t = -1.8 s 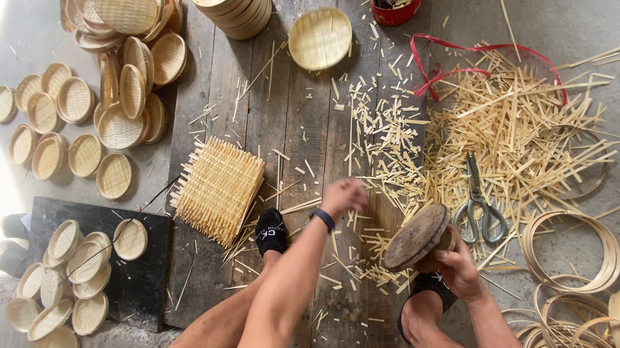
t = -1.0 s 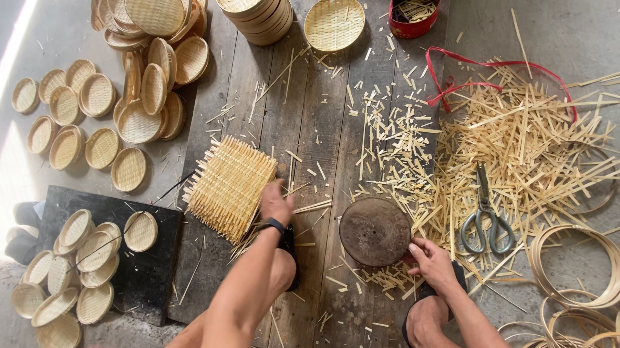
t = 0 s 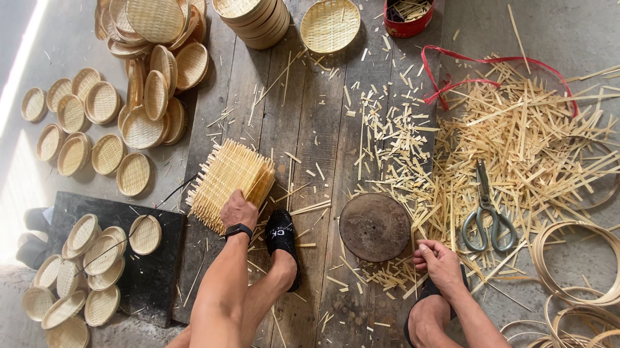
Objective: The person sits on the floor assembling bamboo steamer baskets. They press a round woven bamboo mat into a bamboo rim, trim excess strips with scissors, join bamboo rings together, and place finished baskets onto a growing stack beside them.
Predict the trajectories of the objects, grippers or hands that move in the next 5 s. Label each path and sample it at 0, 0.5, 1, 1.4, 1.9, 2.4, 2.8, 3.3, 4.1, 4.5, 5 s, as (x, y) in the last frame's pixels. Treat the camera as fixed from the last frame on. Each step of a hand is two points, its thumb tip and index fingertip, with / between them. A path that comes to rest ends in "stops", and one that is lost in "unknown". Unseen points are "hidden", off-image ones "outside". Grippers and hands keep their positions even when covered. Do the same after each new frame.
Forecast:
square woven bamboo mat: hidden hidden (238, 193) (274, 132) (386, 232) (380, 229) (379, 231) stops
square woven bamboo mat: (230, 184) (230, 182) (236, 190) (273, 128) (385, 229) (361, 182) (216, 175) (222, 213) stops
thin bamboo ring: hidden hidden hidden hidden hidden hidden hidden (580, 268) (586, 276) outside outside
left hand: (246, 202)/(241, 199) (254, 212)/(239, 208) (228, 197)/(223, 186) (254, 166)/(264, 157) (361, 271)/(368, 257) (321, 204)/(325, 196) (224, 201)/(218, 188) (341, 231)/(336, 229) (324, 227)/(302, 212) (371, 212)/(372, 205) (416, 246)/(424, 259)
right hand: (422, 247)/(417, 242) (420, 246)/(416, 242) (420, 248)/(416, 242) (423, 242)/(416, 239) (434, 226)/(414, 224) (416, 236)/(416, 233) (412, 240)/(413, 236) (414, 242)/(416, 240) (550, 289)/(552, 286) (563, 289)/(558, 283) (432, 282)/(433, 263)

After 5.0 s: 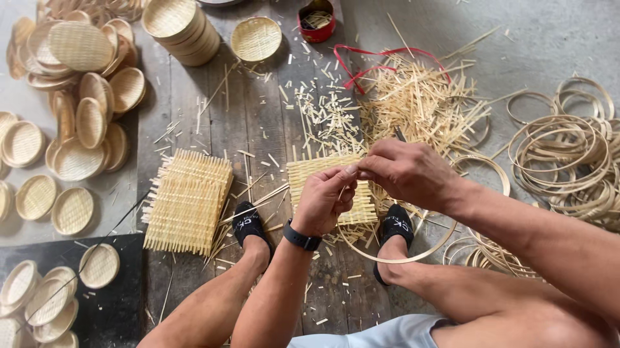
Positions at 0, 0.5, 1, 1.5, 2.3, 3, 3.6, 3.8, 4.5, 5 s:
thin bamboo ring: (397, 215) (378, 230) (319, 148) (330, 194) stops
left hand: (348, 165)/(357, 176) (321, 147)/(328, 190) (264, 147)/(277, 154) (300, 157)/(302, 171) (302, 193)/(298, 186) (298, 197)/(294, 194) (301, 199)/(298, 198) (301, 198)/(298, 196) (302, 195)/(301, 197) (300, 199)/(295, 199)
right hand: (361, 177)/(359, 163) (344, 185)/(346, 181) (382, 122)/(364, 135) (365, 149)/(359, 168) (362, 186)/(364, 182) (358, 190)/(360, 188) stops

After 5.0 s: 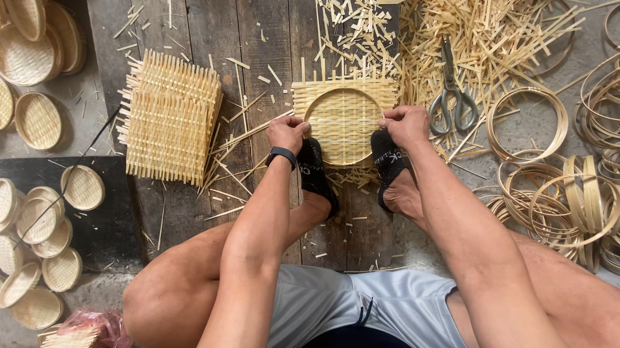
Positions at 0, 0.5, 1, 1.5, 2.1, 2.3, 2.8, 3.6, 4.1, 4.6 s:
round wooden mold with knob: hidden hidden hidden hidden hidden (360, 110) (343, 112) (346, 123) (349, 127) (353, 127)
large metal scissors: (450, 90) (450, 90) (450, 90) (450, 90) (450, 90) (450, 90) (436, 83) (419, 121) (404, 113) (402, 110)
square woven bamboo mat: (344, 122) (343, 120) (357, 117) (345, 119) (356, 120) (365, 114) (338, 111) (343, 118) (349, 116) (355, 116)
thin bamboo ring: (344, 127) (343, 128) (356, 131) (347, 134) (352, 119) (348, 118) (340, 116) (346, 125) (348, 128) (352, 127)
left hand: (307, 124)/(301, 123) (314, 114)/(308, 104) (341, 100)/(341, 93) (341, 96)/(340, 101) (358, 113)/(347, 93) (347, 137)/(353, 130) (369, 129)/(331, 91) (374, 147)/(340, 105) (374, 148)/(346, 106) (364, 156)/(360, 106)
right hand: (381, 121)/(387, 115) (346, 153)/(349, 105) (341, 162)/(332, 128) (351, 97)/(351, 100) (546, 68)/(548, 76) (512, 101)/(515, 101) (424, 109)/(446, 90) (416, 143)/(436, 127) (408, 135)/(425, 120) (414, 127)/(432, 120)

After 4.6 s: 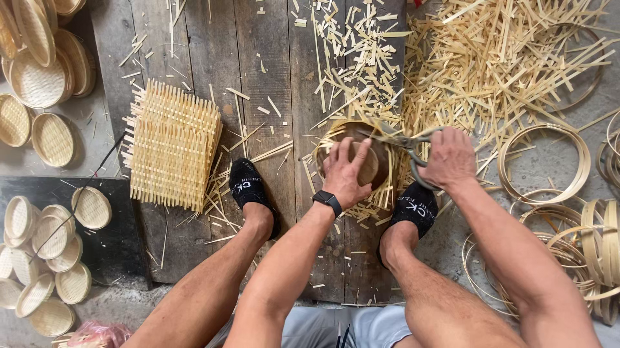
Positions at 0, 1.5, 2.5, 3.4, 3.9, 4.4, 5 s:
large metal scissors: (407, 144) (416, 145) (411, 146) (410, 147) (403, 142) (401, 149) (456, 122)
left hand: (366, 186)/(363, 138) (358, 189)/(367, 145) (360, 191)/(372, 149) (358, 193)/(374, 153) (371, 191)/(374, 148) (356, 200)/(378, 163) (371, 179)/(344, 141)
right hand: (422, 156)/(441, 150) (433, 146)/(444, 150) (426, 149)/(440, 147) (426, 152)/(436, 149) (419, 153)/(437, 148) (416, 155)/(433, 150) (437, 153)/(463, 142)

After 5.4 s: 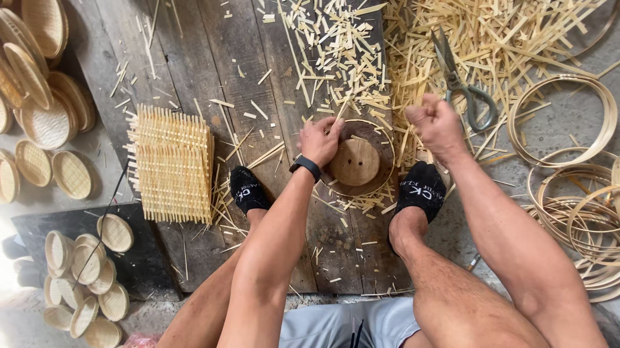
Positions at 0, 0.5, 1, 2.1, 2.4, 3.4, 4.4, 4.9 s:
round wooden mold with knob: (356, 159) (356, 159) (356, 159) (355, 145) (349, 161) (423, 143) (334, 141) (335, 140)
square woven bamboo mat: hidden hidden hidden hidden (339, 159) (321, 162) hidden hidden
square woven bamboo mat: (175, 183) (175, 183) (175, 183) (175, 183) (175, 183) (175, 183) (175, 183) (167, 171)
thin bamboo ring: (356, 158) (363, 158) (359, 156) (356, 145) (341, 158) (321, 162) hidden hidden
left hand: (339, 123)/(333, 120) (355, 122)/(348, 119) (319, 139)/(315, 139) (341, 174)/(342, 171) (325, 168)/(321, 151) (296, 177)/(299, 175) (283, 138)/(273, 127) (212, 178)/(197, 178)
right hand: (403, 120)/(409, 119) (392, 145)/(398, 145) (391, 154)/(399, 151) (381, 165)/(384, 166) (371, 165)/(393, 125) (449, 153)/(430, 131) (374, 147)/(369, 146) (386, 154)/(381, 153)

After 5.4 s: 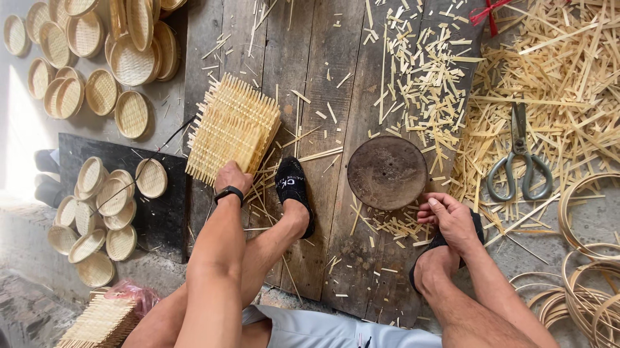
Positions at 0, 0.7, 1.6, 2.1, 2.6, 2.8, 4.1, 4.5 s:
square woven bamboo mat: (227, 147) (399, 177) (395, 181) (398, 188) stops
thin bamboo ring: hidden hidden outside outside outside outside outside (435, 253)
left hand: (241, 173)/(237, 172) (368, 221)/(387, 204) (346, 180)/(340, 171) (316, 169)/(301, 160) (328, 148)/(312, 133) (361, 154)/(357, 141) (399, 169)/(396, 220) (360, 144)/(394, 160)
right hand: (432, 201)/(425, 197) (432, 182)/(432, 176) (429, 188)/(439, 178) (563, 238)/(567, 235) outside outside (415, 232)/(413, 225) (495, 175)/(488, 156)

